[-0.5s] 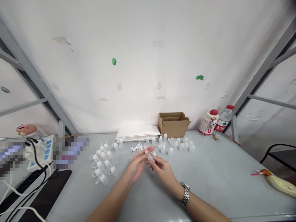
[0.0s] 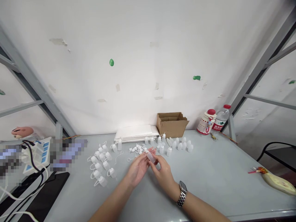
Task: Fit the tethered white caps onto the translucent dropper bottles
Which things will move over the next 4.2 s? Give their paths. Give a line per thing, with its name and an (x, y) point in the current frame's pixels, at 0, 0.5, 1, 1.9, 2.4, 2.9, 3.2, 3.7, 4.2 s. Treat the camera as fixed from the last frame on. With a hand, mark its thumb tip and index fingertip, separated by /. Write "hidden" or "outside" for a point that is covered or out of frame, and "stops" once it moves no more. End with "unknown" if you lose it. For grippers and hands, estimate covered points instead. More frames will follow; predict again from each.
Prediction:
translucent dropper bottle: (150, 157) (150, 158) (150, 159) (151, 159) (152, 157) (149, 156) (150, 158) (156, 149) (154, 151)
left hand: (147, 154)/(152, 148) (146, 154)/(153, 150) (146, 154)/(153, 151) (147, 155)/(148, 153) (150, 158)/(149, 148) (145, 151)/(150, 151) (146, 152)/(149, 152) (146, 156)/(150, 150) (144, 155)/(147, 154)
right hand: (151, 162)/(149, 157) (151, 162)/(149, 158) (151, 163)/(148, 157) (151, 163)/(148, 157) (151, 158)/(150, 160) (148, 159)/(147, 160) (149, 158)/(148, 159) (156, 151)/(154, 154) (154, 153)/(152, 156)

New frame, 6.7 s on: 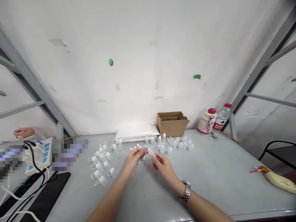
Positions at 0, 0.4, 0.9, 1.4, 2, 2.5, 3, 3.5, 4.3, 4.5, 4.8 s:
left hand: (144, 149)/(145, 150) (144, 148)/(143, 151) (144, 148)/(142, 149) (147, 150)/(149, 150) (147, 154)/(152, 150) (147, 154)/(153, 151) (146, 154)/(152, 152) (147, 151)/(152, 150) (147, 151)/(151, 152) (146, 150)/(149, 149) (146, 150)/(149, 150)
right hand: (151, 156)/(150, 158) (150, 157)/(149, 158) (150, 158)/(149, 159) (149, 159)/(148, 158) (149, 160)/(149, 159) (151, 163)/(150, 161) (149, 159)/(152, 164) (151, 161)/(152, 162) (148, 160)/(148, 161) stops

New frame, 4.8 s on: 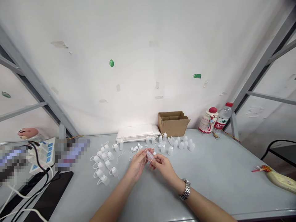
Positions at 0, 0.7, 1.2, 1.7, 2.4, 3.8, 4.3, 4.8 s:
left hand: (147, 150)/(150, 149) (149, 150)/(157, 152) (149, 152)/(153, 152) (148, 151)/(152, 152) (149, 152)/(154, 154) (149, 151)/(152, 152) (150, 152)/(155, 152) (146, 148)/(152, 148)
right hand: (149, 159)/(150, 161) (156, 154)/(153, 163) (155, 155)/(152, 164) (150, 158)/(151, 160) (152, 158)/(151, 164) (149, 159)/(149, 160) stops

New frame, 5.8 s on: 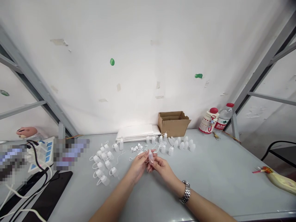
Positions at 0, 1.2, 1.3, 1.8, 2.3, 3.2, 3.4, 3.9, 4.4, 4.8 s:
translucent dropper bottle: (151, 157) (157, 148) (156, 149) (155, 150) (151, 157) stops
left hand: (149, 150)/(155, 150) (149, 158)/(153, 158) (149, 158)/(153, 157) (144, 151)/(148, 147) (145, 149)/(144, 147) (148, 151)/(149, 149) stops
right hand: (150, 160)/(149, 166) (158, 151)/(154, 155) (157, 152)/(154, 156) (155, 154)/(152, 157) (150, 160)/(150, 162) (155, 155)/(154, 161) (155, 152)/(152, 165) (155, 152)/(153, 165) (156, 151)/(154, 165) (154, 155)/(153, 163)

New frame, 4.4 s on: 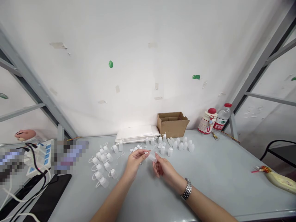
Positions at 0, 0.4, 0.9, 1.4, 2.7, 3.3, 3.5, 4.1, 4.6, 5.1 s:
white tethered cap: (147, 154) (147, 154) (147, 155) (152, 150) (147, 155) stops
left hand: (148, 154)/(148, 152) (148, 154)/(148, 152) (149, 155)/(147, 153) (143, 148)/(152, 149) (143, 150)/(142, 147) (143, 150)/(143, 148) (143, 150)/(143, 148) (144, 150)/(144, 148) stops
right hand: (155, 152)/(153, 166) (153, 156)/(153, 164) (151, 159)/(152, 166) (156, 156)/(156, 153) (154, 161)/(153, 157) stops

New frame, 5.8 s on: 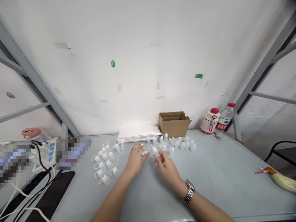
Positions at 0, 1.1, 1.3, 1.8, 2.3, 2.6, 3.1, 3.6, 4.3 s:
translucent dropper bottle: (155, 152) (155, 151) (156, 151) (155, 152) (141, 148) (131, 148) (130, 148) (128, 148) (124, 148)
white tethered cap: (153, 147) (154, 148) (154, 148) (152, 148) (138, 146) (132, 144) (131, 145) (128, 145) (124, 145)
pile of white tethered caps: (140, 150) (143, 152) (143, 152) (145, 152) (144, 155) stops
left hand: (148, 153)/(145, 146) (144, 154)/(136, 147) (143, 154)/(132, 148) (149, 154)/(149, 149) (143, 148)/(145, 145) (133, 145)/(133, 141) (132, 146)/(130, 141) (128, 148)/(127, 141) (125, 148)/(123, 141)
right hand: (156, 156)/(155, 156) (157, 156)/(155, 156) (157, 156)/(155, 156) (156, 156)/(155, 154) (152, 161)/(152, 153) stops

